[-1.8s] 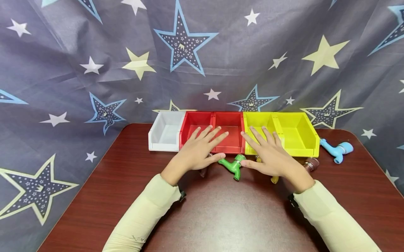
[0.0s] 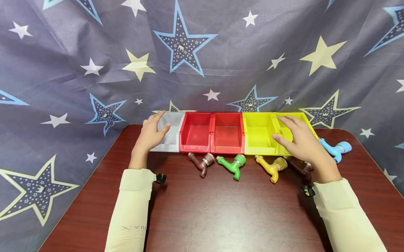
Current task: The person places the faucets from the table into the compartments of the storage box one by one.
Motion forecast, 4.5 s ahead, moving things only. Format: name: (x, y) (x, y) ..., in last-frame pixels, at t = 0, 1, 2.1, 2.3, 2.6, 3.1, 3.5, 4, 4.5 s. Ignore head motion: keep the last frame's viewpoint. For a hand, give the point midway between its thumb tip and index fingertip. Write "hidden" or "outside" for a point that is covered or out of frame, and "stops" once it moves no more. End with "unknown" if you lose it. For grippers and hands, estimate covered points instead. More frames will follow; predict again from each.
left hand: (163, 118) (148, 125) (148, 129) stops
right hand: (269, 126) (296, 118) (312, 135) (316, 139) (316, 146) (321, 152) (317, 154) (315, 155) (315, 151)

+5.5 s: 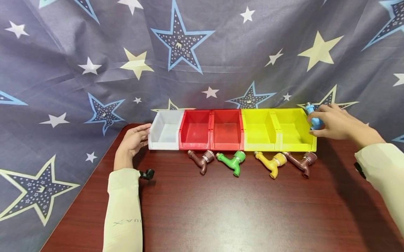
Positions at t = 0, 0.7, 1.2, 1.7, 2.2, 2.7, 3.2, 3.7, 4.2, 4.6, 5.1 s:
blue plastic faucet: (316, 121) (294, 125) (290, 129) (287, 132) stops
right hand: (301, 128) (282, 132) (278, 136) (276, 136) (277, 138) (277, 138) (277, 132) (282, 135) (285, 148) (287, 161) (293, 171)

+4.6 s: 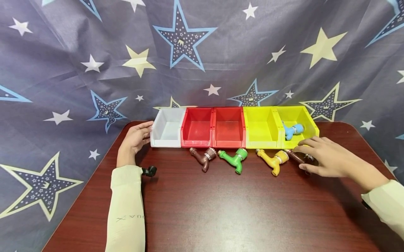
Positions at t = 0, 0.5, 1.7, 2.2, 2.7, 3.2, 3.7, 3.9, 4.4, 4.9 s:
brown plastic faucet: (304, 160) (304, 160) (303, 167) (303, 164) (300, 155) (292, 143) (278, 135) (272, 133) (264, 127) (258, 126)
right hand: (289, 158) (295, 169) (295, 175) (294, 172) (294, 165) (286, 153) (272, 145) (267, 143) (257, 137) (250, 134)

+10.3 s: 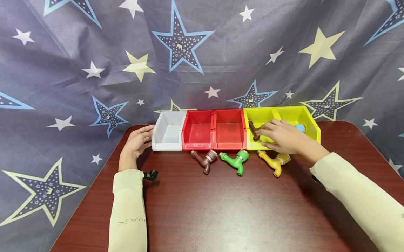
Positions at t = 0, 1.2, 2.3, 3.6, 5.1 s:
yellow plastic faucet: (275, 162) (275, 162) (272, 164) (271, 158) (250, 135)
right hand: (254, 140) (263, 168) (267, 173) (267, 169) (246, 145)

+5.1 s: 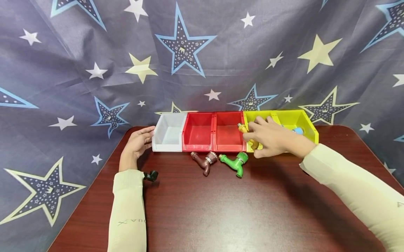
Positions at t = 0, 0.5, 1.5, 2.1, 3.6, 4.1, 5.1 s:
yellow plastic faucet: (250, 137) (240, 129) (225, 127) (224, 130) (225, 135) stops
right hand: (246, 147) (235, 138) (218, 134) (217, 138) (218, 140) (219, 135) (228, 134)

